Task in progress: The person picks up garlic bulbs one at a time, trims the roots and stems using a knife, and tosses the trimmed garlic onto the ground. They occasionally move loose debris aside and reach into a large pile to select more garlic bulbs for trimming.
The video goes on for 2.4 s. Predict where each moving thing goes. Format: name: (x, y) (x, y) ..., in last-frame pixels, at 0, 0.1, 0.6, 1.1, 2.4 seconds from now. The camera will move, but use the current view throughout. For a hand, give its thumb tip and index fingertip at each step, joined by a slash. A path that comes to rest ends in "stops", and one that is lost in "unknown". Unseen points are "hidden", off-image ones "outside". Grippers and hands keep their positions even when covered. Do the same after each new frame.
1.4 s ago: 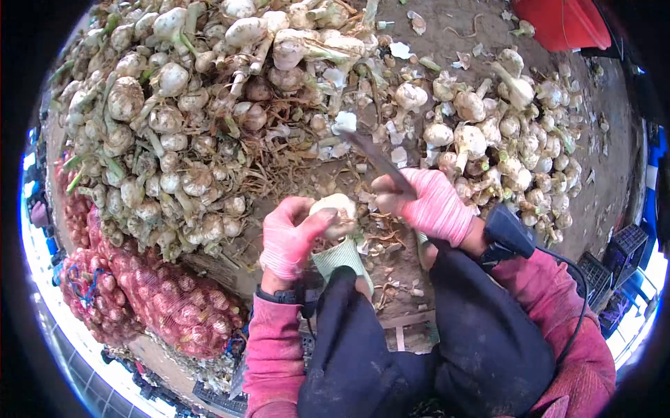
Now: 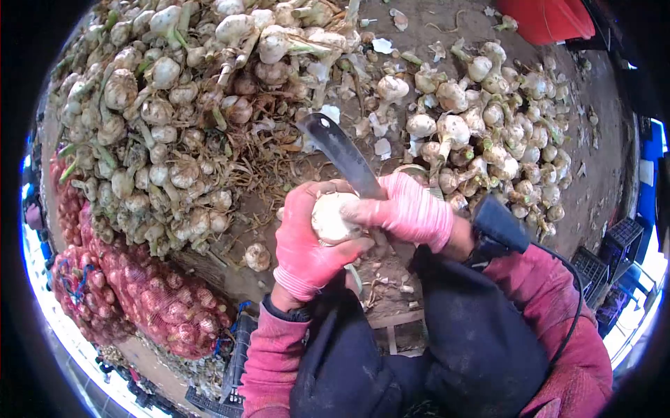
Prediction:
curved knife: (345, 157) (352, 147) (436, 104) (465, 110) (329, 152)
white garlic bulb with stem: (334, 217) (337, 209) (327, 196) hidden hidden
dirty garlic bulb: (256, 256) (256, 256) (256, 256) (259, 258) (358, 226)
left hand: (369, 239)/(334, 189) (358, 232)/(306, 176) (340, 217)/(321, 171) (277, 265)/(253, 255) (382, 247)/(353, 179)
right hand: (349, 215)/(343, 213) (346, 213)/(335, 192) (420, 132)/(422, 133) (442, 148)/(439, 156) (382, 168)/(383, 154)

